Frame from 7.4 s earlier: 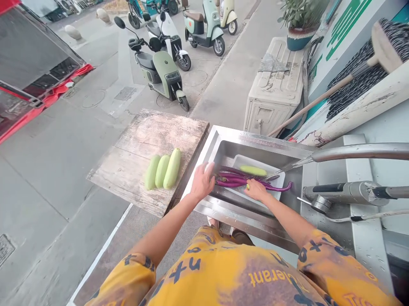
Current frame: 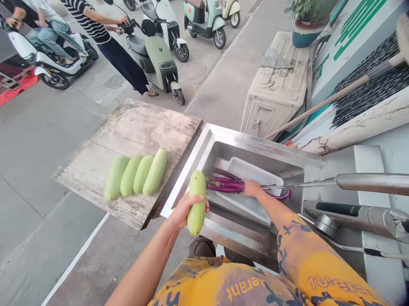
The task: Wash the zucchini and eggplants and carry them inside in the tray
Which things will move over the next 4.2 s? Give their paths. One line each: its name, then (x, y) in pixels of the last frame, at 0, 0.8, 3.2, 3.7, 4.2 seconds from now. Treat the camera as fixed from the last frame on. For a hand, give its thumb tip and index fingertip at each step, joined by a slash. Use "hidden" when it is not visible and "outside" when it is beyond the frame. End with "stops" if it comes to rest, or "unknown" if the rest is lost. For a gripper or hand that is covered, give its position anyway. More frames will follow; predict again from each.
pale green zucchini: (197, 202) (214, 197) hidden (235, 198) (236, 197)
bunch of long purple eggplants: (238, 186) (243, 192) hidden (253, 208) (249, 207)
left hand: (204, 198)/(206, 195) (220, 187)/(218, 190) unknown
right hand: (245, 196)/(245, 187) (245, 209)/(251, 197) unknown

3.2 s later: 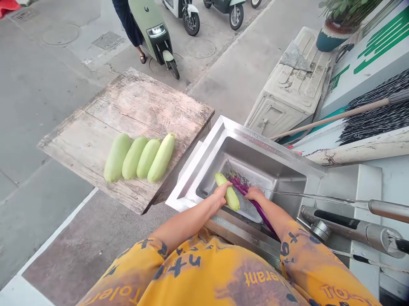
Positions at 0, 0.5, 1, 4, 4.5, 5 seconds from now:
pale green zucchini: hidden (236, 193) (238, 194) hidden hidden (235, 141)
bunch of long purple eggplants: hidden (268, 204) (258, 198) hidden hidden (230, 98)
white plastic tray: (244, 204) hidden hidden (241, 180) (224, 163) (201, 139)

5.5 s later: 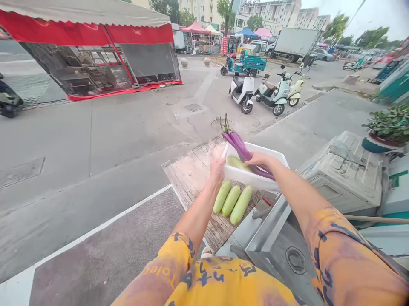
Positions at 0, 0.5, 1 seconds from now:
pale green zucchini: (237, 163) (234, 168) (232, 170)
bunch of long purple eggplants: (246, 155) (241, 161) (240, 162)
white plastic tray: (254, 167) (245, 168) (242, 168)
left hand: (225, 162)/(222, 164) (222, 164)/(217, 166) (214, 173)/(212, 176)
right hand: (244, 166)/(245, 160) (243, 171)/(246, 166) (246, 177)/(249, 175)

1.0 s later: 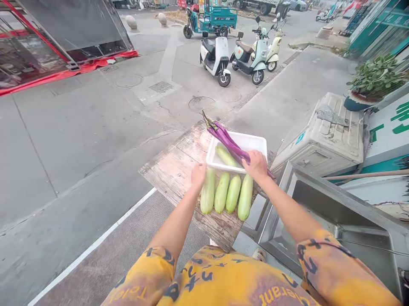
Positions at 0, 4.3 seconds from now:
pale green zucchini: (245, 197) (371, 247)
pale green zucchini: (208, 190) (359, 227)
bunch of long purple eggplants: (234, 146) (258, 154)
left hand: (207, 164)/(206, 167) (332, 205)/(334, 212)
right hand: (243, 162)/(245, 158) (373, 236)/(350, 230)

